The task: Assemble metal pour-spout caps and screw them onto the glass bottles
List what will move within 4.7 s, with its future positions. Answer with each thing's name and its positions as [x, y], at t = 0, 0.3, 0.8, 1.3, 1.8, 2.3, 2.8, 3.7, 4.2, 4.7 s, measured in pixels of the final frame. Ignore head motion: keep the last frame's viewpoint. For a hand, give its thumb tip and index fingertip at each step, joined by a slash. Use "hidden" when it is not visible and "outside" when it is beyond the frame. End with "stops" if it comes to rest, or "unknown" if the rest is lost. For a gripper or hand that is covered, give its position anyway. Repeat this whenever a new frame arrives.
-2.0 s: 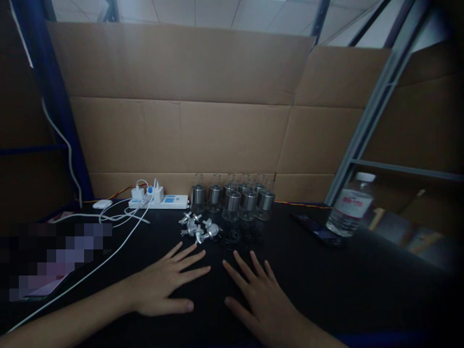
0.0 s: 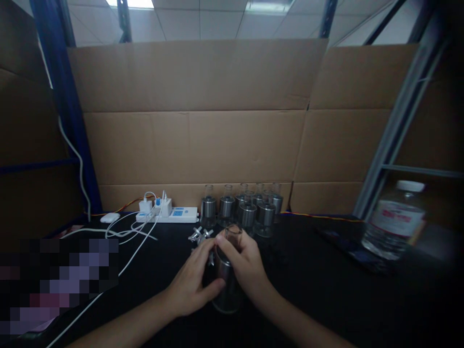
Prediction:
glass bottle with steel sleeve: [227, 275] [226, 273] [222, 273] [210, 269] [196, 264] [185, 235] [184, 232] stops
metal pour spout: [227, 251] [227, 251] [227, 251] [227, 251] [226, 251] [224, 243] [216, 263] [213, 258] stops
left hand: [222, 281]/[219, 239] [229, 280]/[220, 234] [230, 284]/[222, 242] [219, 267]/[210, 242] [205, 258]/[201, 242] [191, 230]/[173, 206] [220, 272]/[224, 249] [218, 264]/[220, 247] [216, 260]/[225, 255] [215, 260]/[221, 258]
right hand: [218, 236]/[221, 241] [225, 236]/[220, 242] [239, 227]/[236, 232] [225, 259]/[226, 251] [228, 250]/[230, 253] [228, 235]/[229, 243] [219, 252]/[217, 255] [241, 274]/[236, 270] [234, 245]/[232, 246] [221, 256]/[222, 255]

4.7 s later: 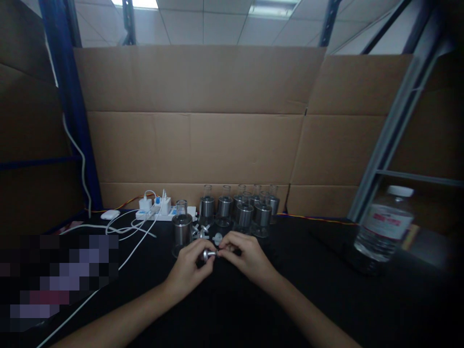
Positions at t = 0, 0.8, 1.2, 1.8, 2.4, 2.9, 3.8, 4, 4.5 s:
metal pour spout: [207, 254] [213, 261] [212, 261] [213, 265] [208, 256] [211, 258] [206, 253] [205, 254] [204, 257]
black plastic cap: hidden hidden hidden hidden hidden [235, 252] [217, 250] stops
left hand: [211, 257]/[217, 255] [211, 263]/[219, 256] [207, 262]/[220, 254] [206, 268]/[220, 257] [214, 258]/[220, 251] stops
right hand: [218, 253]/[218, 253] [215, 270]/[207, 243] [212, 273]/[206, 239] [213, 275]/[207, 240] [241, 237]/[238, 235] [241, 256]/[235, 258] [220, 254]/[220, 245] [221, 256]/[221, 243] [223, 254]/[214, 242]

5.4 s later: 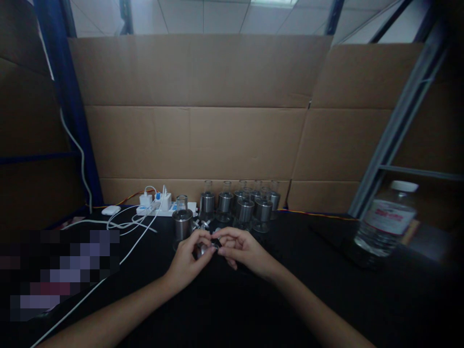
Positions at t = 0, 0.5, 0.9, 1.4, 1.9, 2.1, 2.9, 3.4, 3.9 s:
right hand: [220, 251]/[212, 237] [219, 250]/[212, 237] [215, 250]/[209, 235] [217, 249]/[214, 235] [217, 250]/[211, 237] [215, 256]/[210, 232] [210, 263]/[206, 232] stops

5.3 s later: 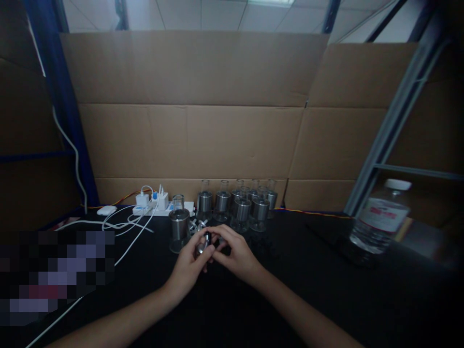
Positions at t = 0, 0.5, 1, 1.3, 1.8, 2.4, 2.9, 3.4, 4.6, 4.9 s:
left hand: [213, 246]/[211, 230] [218, 254]/[214, 227] [216, 256]/[213, 230] [216, 259]/[216, 232] [215, 254]/[211, 227] [215, 251]/[212, 226] [215, 250]/[213, 226] [216, 253]/[213, 228] stops
right hand: [212, 250]/[205, 232] [217, 250]/[210, 232] [218, 252]/[211, 233] [222, 245]/[214, 236] [219, 255]/[209, 234] [216, 256]/[213, 232] [217, 254]/[214, 231] [217, 251]/[213, 231] [217, 252]/[212, 234] [219, 252]/[211, 234]

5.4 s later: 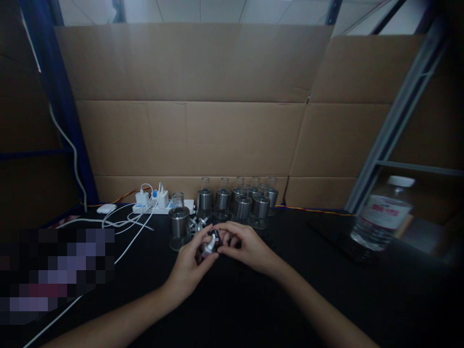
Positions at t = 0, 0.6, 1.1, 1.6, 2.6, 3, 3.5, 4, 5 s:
right hand: [219, 249]/[212, 230] [219, 254]/[214, 232] [218, 252]/[210, 227] [214, 257]/[208, 227] [214, 257]/[208, 230] [219, 241]/[210, 220] [219, 246]/[207, 225] [217, 244]/[208, 223] [211, 240]/[211, 244]

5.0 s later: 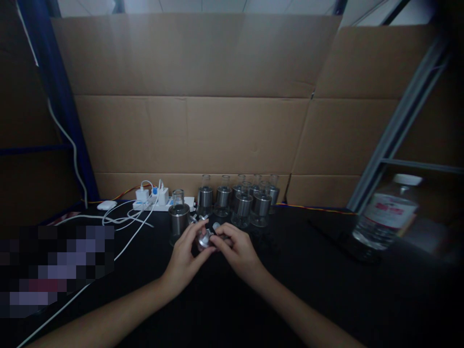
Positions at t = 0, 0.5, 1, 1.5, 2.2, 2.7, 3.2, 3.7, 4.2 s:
left hand: [211, 246]/[208, 221] [213, 248]/[212, 222] [206, 244]/[211, 233] [206, 237]/[213, 228] [204, 236]/[206, 224] [203, 236]/[205, 224] [205, 237]/[206, 226] stops
right hand: [212, 238]/[211, 241] [216, 239]/[211, 242] [207, 248]/[213, 254] [213, 238]/[214, 250] [210, 241]/[212, 255] [209, 241]/[213, 254] [210, 242]/[215, 257] [208, 246]/[211, 259] [209, 242]/[212, 238]

